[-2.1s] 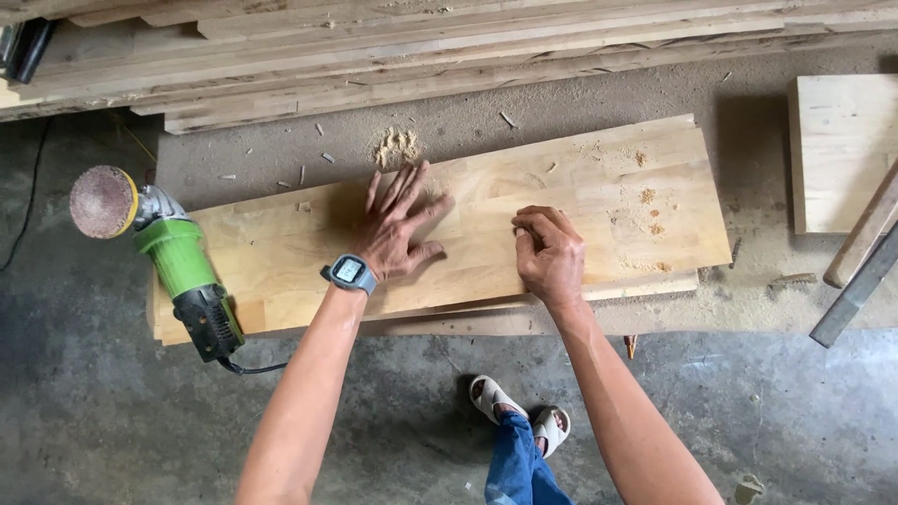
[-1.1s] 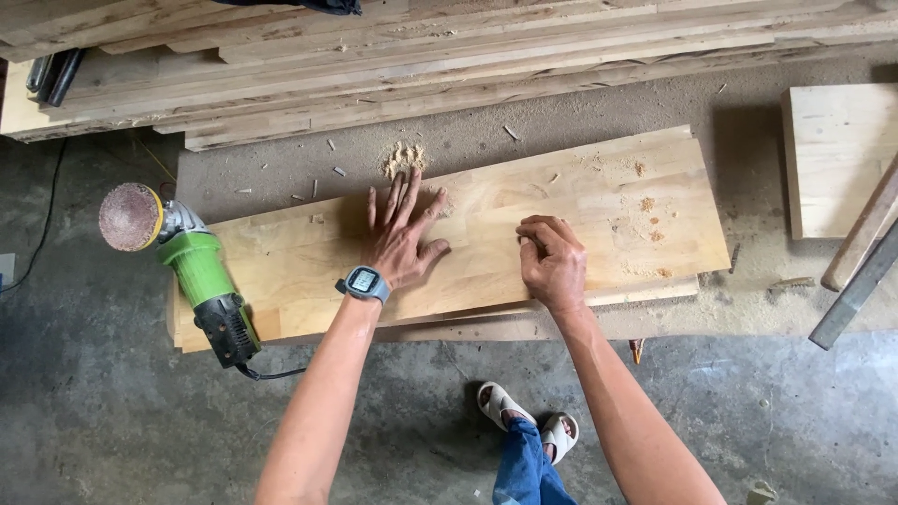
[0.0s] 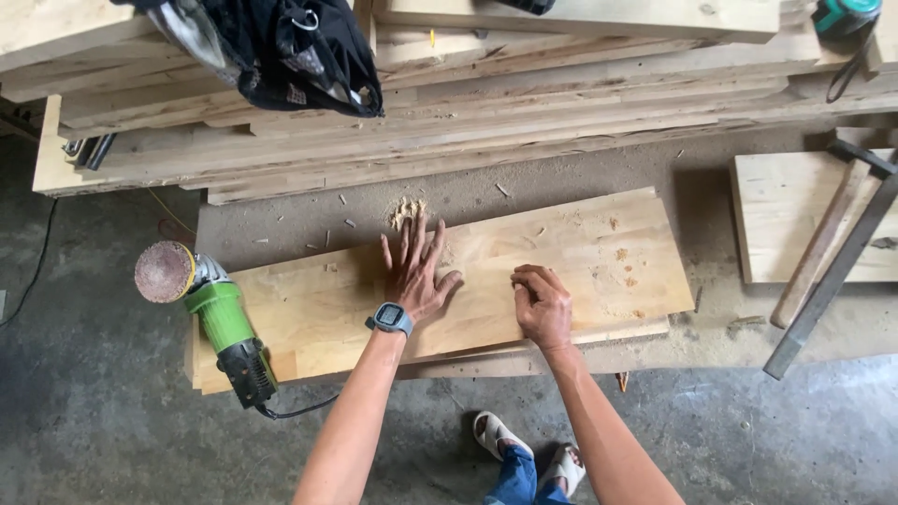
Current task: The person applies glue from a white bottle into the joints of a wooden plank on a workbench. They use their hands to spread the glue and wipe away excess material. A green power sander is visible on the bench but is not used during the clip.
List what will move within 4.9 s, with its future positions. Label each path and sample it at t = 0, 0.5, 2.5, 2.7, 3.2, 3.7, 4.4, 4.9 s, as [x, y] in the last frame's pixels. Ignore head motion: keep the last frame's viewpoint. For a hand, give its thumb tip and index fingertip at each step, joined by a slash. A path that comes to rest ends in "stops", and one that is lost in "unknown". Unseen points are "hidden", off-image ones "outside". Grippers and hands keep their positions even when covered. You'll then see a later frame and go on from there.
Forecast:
white plastic glue bottle: hidden outside hidden [798, 260] [543, 252] [516, 233] [500, 235] [512, 227]
left hand: [463, 273]/[449, 227] [456, 274]/[441, 226] [501, 274]/[484, 244] [460, 278]/[434, 254] [400, 286]/[362, 273] stops

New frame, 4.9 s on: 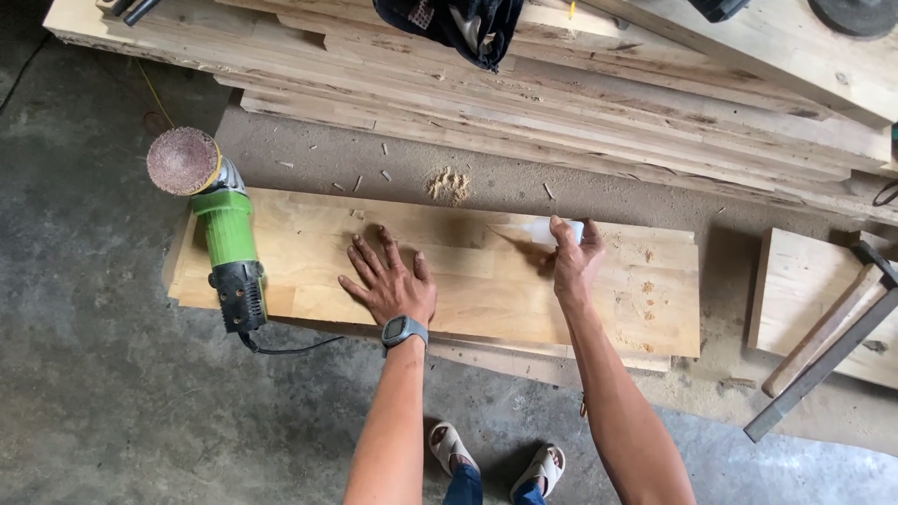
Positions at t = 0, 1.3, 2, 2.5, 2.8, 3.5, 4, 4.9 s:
white plastic glue bottle: [556, 231] [554, 224] [552, 229] [552, 236] [546, 243] [549, 250] [542, 251] [560, 236]
right hand: [559, 216]/[568, 214] [548, 212]/[557, 218] [547, 216]/[556, 216] [543, 222]/[553, 226] [540, 230]/[549, 236] [546, 234]/[553, 244] [539, 233]/[546, 242] [562, 222]/[567, 229]

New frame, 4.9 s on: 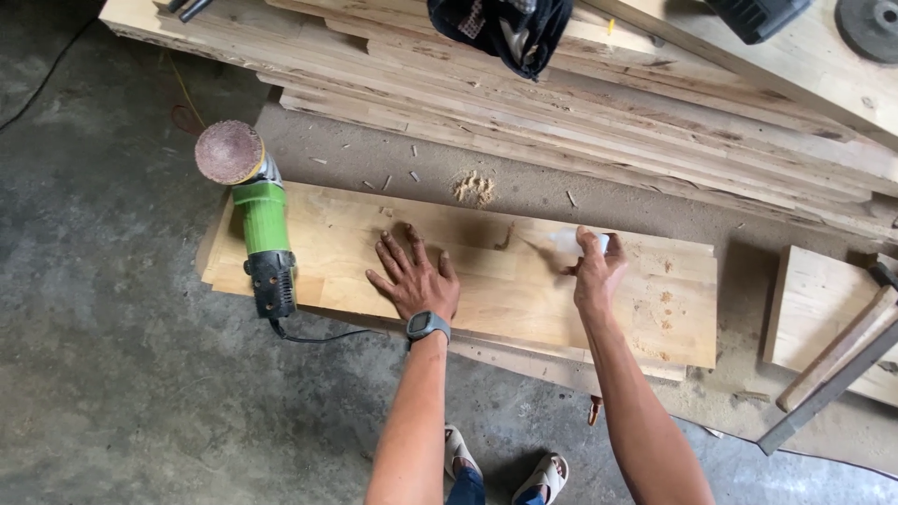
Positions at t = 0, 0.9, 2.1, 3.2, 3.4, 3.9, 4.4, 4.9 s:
white plastic glue bottle: [581, 243] [593, 253] [605, 252] stops
left hand: [444, 253]/[408, 229] [450, 199]/[453, 187] [385, 214]/[378, 214] [385, 201]/[385, 193] [382, 202]/[386, 193] [398, 235]/[386, 199] [403, 238]/[397, 205] [401, 233]/[374, 195]
right hand: [583, 229]/[588, 236] [581, 264]/[612, 252] [585, 258]/[609, 249] stops

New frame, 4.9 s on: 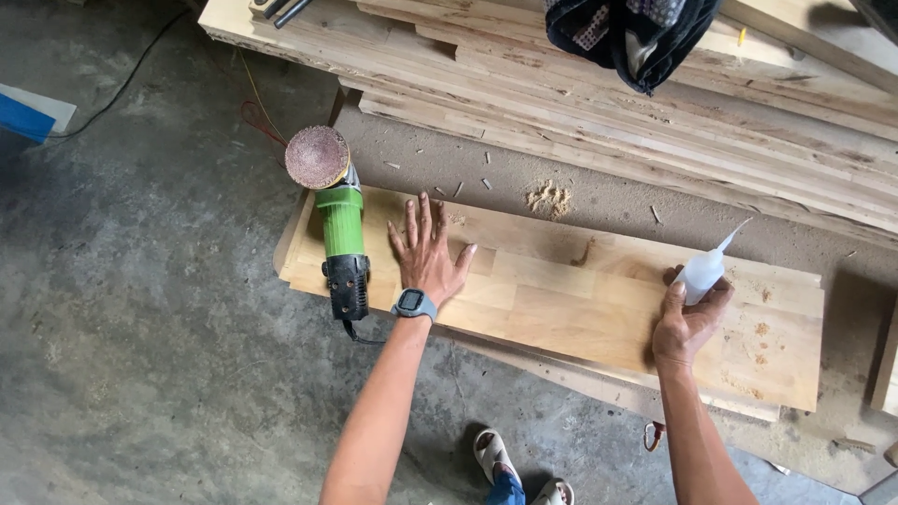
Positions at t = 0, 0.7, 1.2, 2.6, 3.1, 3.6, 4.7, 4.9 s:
white plastic glue bottle: [700, 275] [604, 279] [529, 228] [521, 217] stops
left hand: [474, 243]/[448, 202] [451, 250]/[410, 224] stops
right hand: [679, 278]/[706, 271] [596, 289]/[621, 274] [527, 215]/[532, 218] [514, 204]/[520, 210] stops

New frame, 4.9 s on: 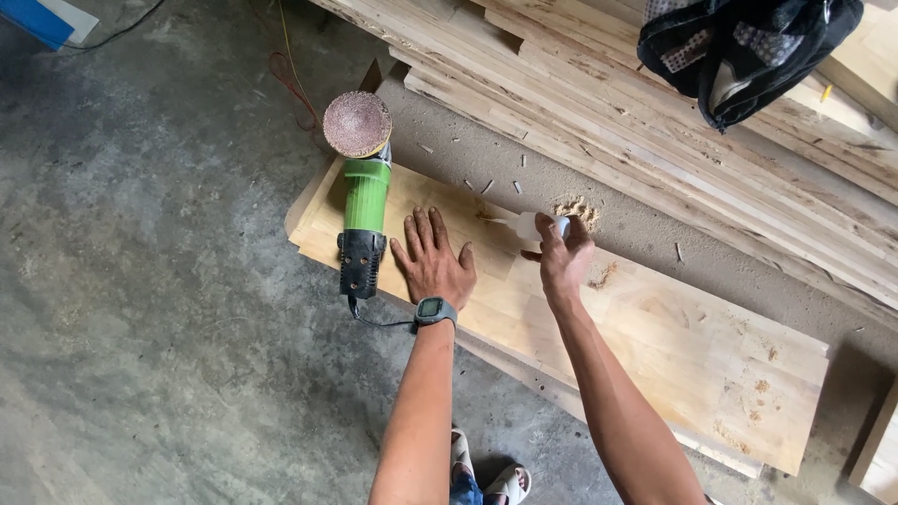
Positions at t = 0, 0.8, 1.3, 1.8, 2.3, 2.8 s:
white plastic glue bottle: [540, 227] [562, 233] [545, 235] [550, 235] [547, 232] [566, 244]
right hand: [539, 209]/[544, 217] [562, 222]/[565, 230] [549, 223]/[553, 233] [550, 220]/[556, 229] [547, 220]/[552, 228] [568, 238]/[570, 241]

